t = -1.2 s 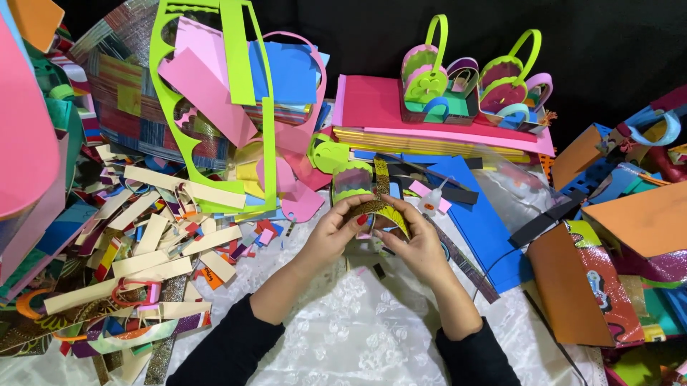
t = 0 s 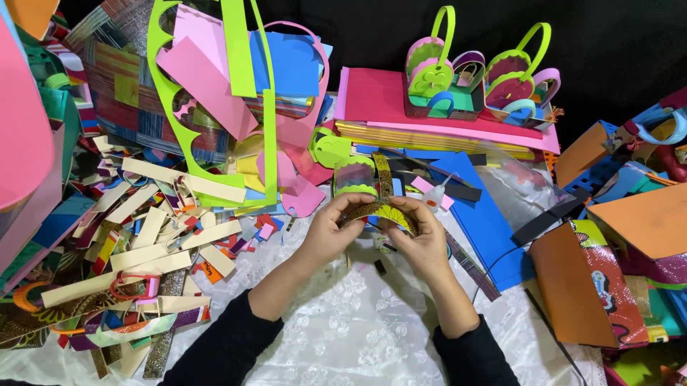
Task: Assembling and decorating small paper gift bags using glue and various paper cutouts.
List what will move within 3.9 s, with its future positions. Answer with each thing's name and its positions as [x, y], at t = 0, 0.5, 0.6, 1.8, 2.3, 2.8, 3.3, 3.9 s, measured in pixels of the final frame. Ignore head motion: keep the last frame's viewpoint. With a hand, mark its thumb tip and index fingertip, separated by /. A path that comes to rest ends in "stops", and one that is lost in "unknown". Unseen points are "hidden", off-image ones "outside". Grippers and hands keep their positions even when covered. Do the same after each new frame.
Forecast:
brown and yellow patterned strip: [378, 211] [379, 213] [378, 216] [375, 203] [387, 223] [380, 243] stops
left hand: [359, 224]/[368, 199] [364, 229]/[373, 199] [362, 228]/[370, 194] [348, 208]/[361, 180] [371, 234]/[378, 202] [364, 251]/[374, 227] [365, 262]/[375, 235] [371, 263]/[376, 236]
right hand: [385, 226]/[392, 200] [385, 227]/[393, 202] [384, 229]/[391, 202] [403, 218]/[397, 193] [390, 248]/[390, 222] [394, 268]/[391, 250] [393, 267]/[390, 250] [391, 267]/[386, 246]

